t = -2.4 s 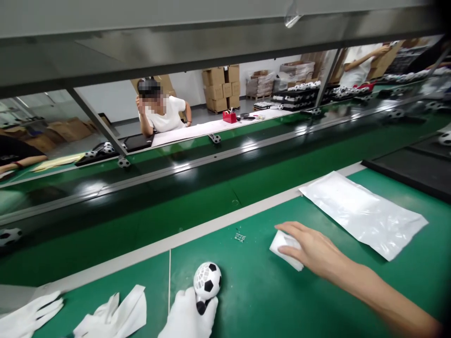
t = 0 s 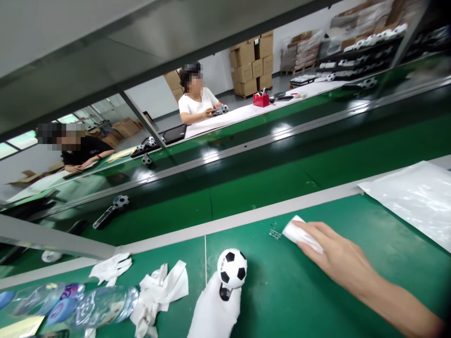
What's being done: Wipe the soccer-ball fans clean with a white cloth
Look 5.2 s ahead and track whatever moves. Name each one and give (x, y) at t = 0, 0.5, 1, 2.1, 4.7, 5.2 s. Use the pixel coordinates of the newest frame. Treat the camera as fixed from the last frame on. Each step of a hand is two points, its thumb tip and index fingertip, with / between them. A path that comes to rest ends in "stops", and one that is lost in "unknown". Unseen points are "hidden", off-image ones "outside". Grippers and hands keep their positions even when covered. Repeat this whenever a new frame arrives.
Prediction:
white sponge block: (302, 235) (328, 245) stops
white wiping cloth: hidden hidden (255, 230) (239, 233) (279, 243) (234, 239)
soccer-ball handheld fan: (230, 272) (241, 278) (255, 285) (257, 284) hidden hidden
right hand: (305, 242)/(295, 226) (252, 275)/(230, 268) (253, 225)/(238, 221) (236, 225)/(230, 226) (272, 208)/(264, 212) (230, 232)/(220, 232)

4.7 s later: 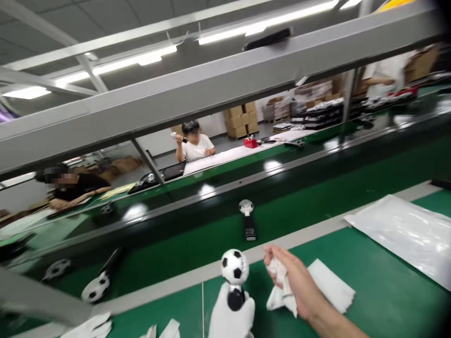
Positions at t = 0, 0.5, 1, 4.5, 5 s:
white wiping cloth: (281, 286) (235, 284) (244, 304) hidden hidden
soccer-ball handheld fan: hidden hidden (258, 328) (236, 296) (247, 316)
right hand: (269, 245)/(262, 251) (231, 275)/(220, 276) (236, 293)/(224, 299) unknown

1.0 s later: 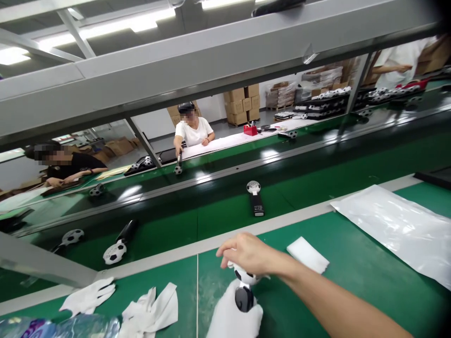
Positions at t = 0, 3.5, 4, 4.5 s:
soccer-ball handheld fan: (245, 284) (227, 262) (236, 277) (246, 294)
left hand: (251, 294)/(255, 295) (244, 266)/(244, 262) unknown

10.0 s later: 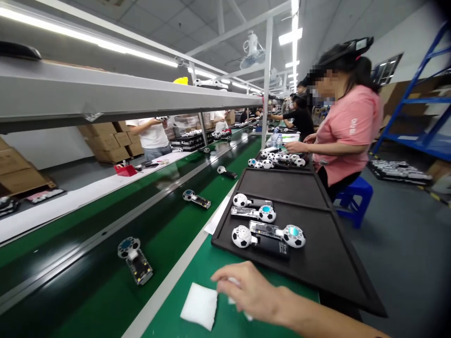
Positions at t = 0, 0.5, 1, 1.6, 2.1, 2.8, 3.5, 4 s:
white sponge block: (199, 305) (199, 305) (199, 305) (199, 305) (199, 305) (204, 317) outside outside
white wiping cloth: (238, 297) (239, 292) (240, 288) outside outside outside outside outside
soccer-ball handheld fan: (255, 240) (251, 241) (214, 309) outside outside outside outside outside
right hand: (222, 284)/(213, 283) (273, 255)/(264, 239) (236, 295)/(219, 276) outside outside (212, 324)/(201, 308) outside outside

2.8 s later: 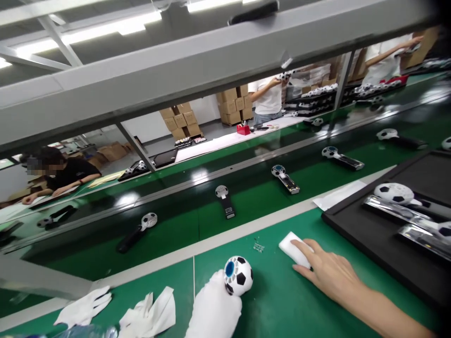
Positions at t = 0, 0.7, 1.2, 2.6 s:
white sponge block: (295, 250) (255, 272) (255, 271) (255, 265)
white wiping cloth: (291, 299) (304, 293) (303, 291) (302, 285)
soccer-ball handheld fan: (237, 277) (239, 291) (239, 290) (240, 294)
left hand: (224, 295)/(230, 283) (229, 305)/(229, 302) (228, 301)/(226, 299) (229, 301)/(229, 299)
right hand: (302, 258)/(293, 243) (264, 288)/(244, 270) (268, 291)/(246, 272) (269, 281)/(248, 267)

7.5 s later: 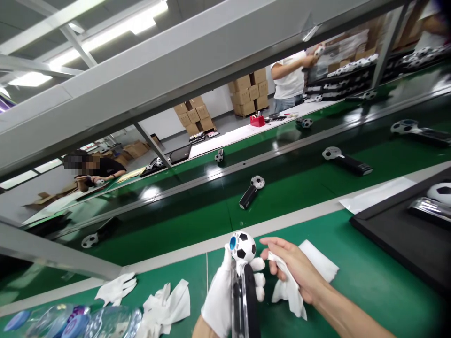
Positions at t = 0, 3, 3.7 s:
white wiping cloth: (288, 286) (352, 256) hidden
soccer-ball handheld fan: (244, 277) (290, 206) (270, 279)
left hand: (230, 245)/(259, 262) (268, 220)/(277, 199) (274, 311)/(251, 258)
right hand: (266, 243)/(263, 243) (339, 233)/(325, 235) (295, 258)/(289, 240)

